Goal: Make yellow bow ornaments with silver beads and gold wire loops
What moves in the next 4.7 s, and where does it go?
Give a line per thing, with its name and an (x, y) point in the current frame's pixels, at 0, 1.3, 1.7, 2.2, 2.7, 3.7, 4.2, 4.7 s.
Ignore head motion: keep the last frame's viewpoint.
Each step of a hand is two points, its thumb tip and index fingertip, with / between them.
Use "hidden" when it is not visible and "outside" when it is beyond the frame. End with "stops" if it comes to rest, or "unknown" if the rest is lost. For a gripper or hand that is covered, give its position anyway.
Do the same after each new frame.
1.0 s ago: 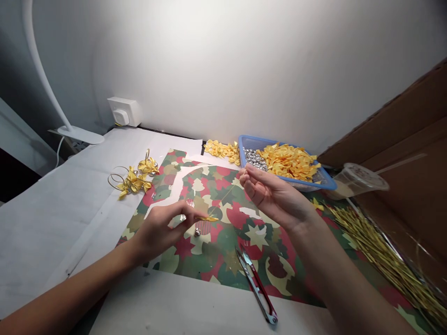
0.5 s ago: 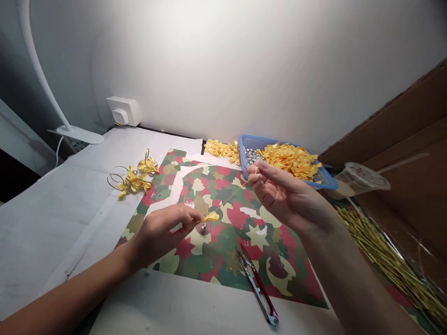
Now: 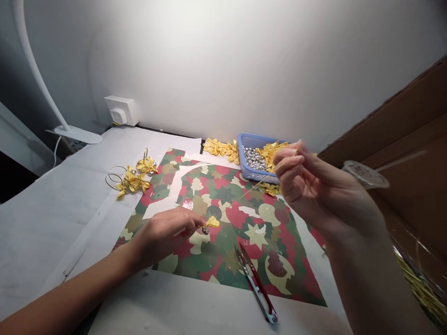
needle with yellow thread: (261, 181) (224, 189) (222, 190) (221, 196) (219, 197) (219, 197) (218, 197) hidden
left hand: (195, 225)/(191, 244) (195, 227)/(191, 240) (195, 221)/(187, 233) (195, 218)/(184, 234) (198, 221)/(185, 237) (197, 222)/(184, 245) (198, 221)/(185, 241) (203, 224)/(199, 231)
right hand: (287, 146)/(296, 152) (237, 169)/(243, 169) (206, 222)/(215, 218) (205, 221)/(222, 218) (212, 223)/(209, 225) (216, 222)/(210, 228) (223, 213)/(222, 216) (228, 224)/(216, 227)

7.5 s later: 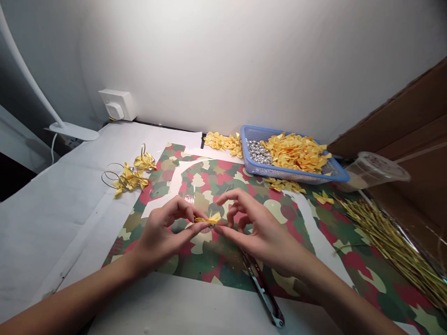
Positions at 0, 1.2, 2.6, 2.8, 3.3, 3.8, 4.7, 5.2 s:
yellow ribbon bow with silver bead: (212, 221) (227, 259) (224, 260) (224, 258) (220, 245) (219, 225) (221, 237) (221, 237)
needle with yellow thread: hidden (239, 236) (270, 211) (271, 209) (303, 208) (249, 209) (240, 215) (240, 215)
left hand: (204, 223)/(190, 227) (210, 257)/(196, 276) (205, 253)/(197, 273) (209, 253)/(198, 273) (198, 239)/(198, 257) (205, 223)/(200, 230) (197, 219)/(196, 216) (194, 214)/(205, 210)
right hand: (219, 224)/(213, 211) (246, 227)/(254, 245) (291, 188)/(292, 194) (294, 183)/(295, 188) (320, 181)/(316, 190) (266, 200)/(262, 192) (327, 196)/(326, 194) (376, 146)/(387, 151)

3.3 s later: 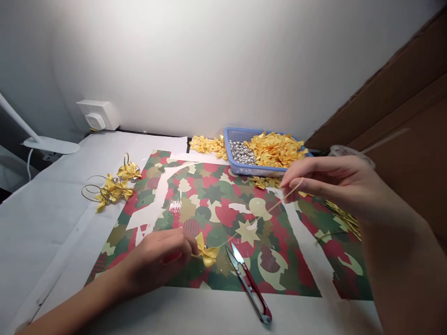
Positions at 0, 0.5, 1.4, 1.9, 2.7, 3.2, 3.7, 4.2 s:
yellow ribbon bow with silver bead: (205, 251) (204, 231) (206, 246) stops
needle with yellow thread: (268, 210) (232, 212) (225, 219) (225, 219) (225, 219) (225, 219) hidden hidden
gold wire strip: hidden hidden hidden (282, 181) (186, 244) (175, 240) (177, 250) (195, 241)
left hand: (183, 248)/(182, 267) (190, 231)/(185, 239) (182, 227)/(181, 225) (177, 224)/(186, 219) (188, 225)/(192, 222) (180, 213)/(170, 211) (176, 229)/(181, 227) (189, 228)/(188, 232)
right hand: (287, 182)/(286, 190) (249, 201)/(245, 193) (306, 192)/(306, 190) (324, 148)/(333, 152) (193, 253)/(189, 262) (181, 282)/(173, 295) (186, 246)/(197, 246) (191, 238)/(191, 232)

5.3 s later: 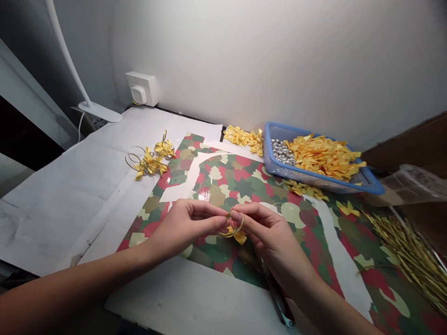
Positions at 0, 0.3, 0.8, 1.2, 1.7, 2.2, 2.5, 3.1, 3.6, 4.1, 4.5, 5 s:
yellow ribbon bow with silver bead: (235, 234) (235, 234) (235, 234) (235, 234) (235, 234) (235, 234) (235, 234) (235, 234) (231, 234) (225, 236) (231, 242) (235, 229)
gold wire strip: (233, 225) (234, 225) (235, 224) (234, 226) (221, 213) (238, 250) (241, 253) (258, 259) (261, 264) (248, 253) (246, 258) (243, 264)
left hand: (232, 218)/(234, 218) (232, 220)/(234, 219) (230, 218)/(237, 216) (233, 219)/(232, 224) (228, 226)/(222, 234) (242, 251)/(230, 253) (241, 246)/(229, 250) (236, 238)/(235, 243) (221, 241)/(234, 233) (225, 239)/(210, 234) (230, 253)/(217, 249) (234, 227)/(223, 235)
right hand: (232, 212)/(231, 215) (232, 211)/(231, 213) (232, 212)/(232, 213) (229, 215)/(231, 216) (246, 220)/(241, 211) (237, 242)/(241, 251) (237, 242)/(239, 245) (244, 249)/(252, 256) (254, 244)/(262, 255) (242, 242)/(250, 249) (238, 249)/(243, 252) (243, 253)/(249, 262)

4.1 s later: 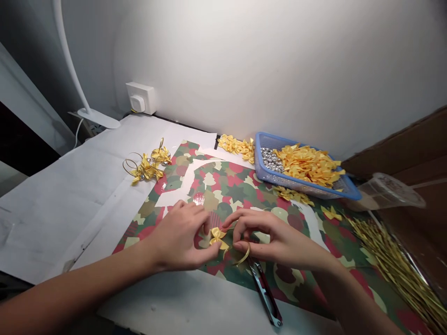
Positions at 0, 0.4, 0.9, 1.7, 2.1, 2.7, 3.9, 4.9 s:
yellow ribbon bow with silver bead: (219, 239) (223, 245) (228, 232) (223, 221) (223, 220) (225, 225) stops
gold wire strip: (240, 255) (237, 260) (235, 265) (224, 262) (233, 236) (232, 233) (232, 239) (227, 237)
left hand: (218, 243)/(204, 238) (223, 256)/(210, 253) (227, 231)/(216, 238) (225, 221)/(217, 218) (225, 221)/(214, 216) (224, 222)/(219, 227) (231, 230)/(220, 226) (229, 227)/(219, 222)
right hand: (234, 244)/(241, 252) (230, 251)/(234, 254) (234, 255)/(240, 263) (232, 252)/(229, 263) (235, 224)/(236, 232) (233, 224)/(236, 234) (237, 228)/(235, 239) (243, 226)/(239, 226)

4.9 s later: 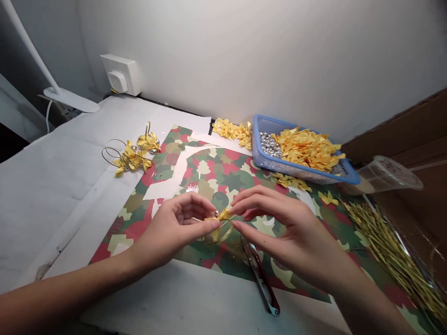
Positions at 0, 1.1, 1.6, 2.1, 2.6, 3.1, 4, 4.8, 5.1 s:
yellow ribbon bow with silver bead: (221, 221) (215, 209) (213, 210) (212, 207) (210, 206) (211, 208) (215, 212) stops
needle with yellow thread: hidden (244, 206) (239, 208) (230, 212) (222, 204) stops
gold wire strip: (221, 233) (199, 205) (199, 206) (197, 203) (195, 203) (197, 205) (199, 210) stops
left hand: (223, 221)/(212, 216) (216, 206)/(205, 201) (214, 209)/(207, 201) (210, 207)/(205, 198) (210, 205)/(206, 195) (210, 207)/(205, 198) (217, 211)/(209, 203) (213, 212)/(209, 204) (212, 210)/(209, 203)
right hand: (239, 219)/(234, 221) (269, 202)/(269, 210) (260, 204)/(259, 211) (234, 209)/(234, 210) (231, 208)/(234, 215) (233, 207)/(236, 216) (238, 212)/(241, 221) (228, 204)/(234, 212) (227, 205)/(234, 212)

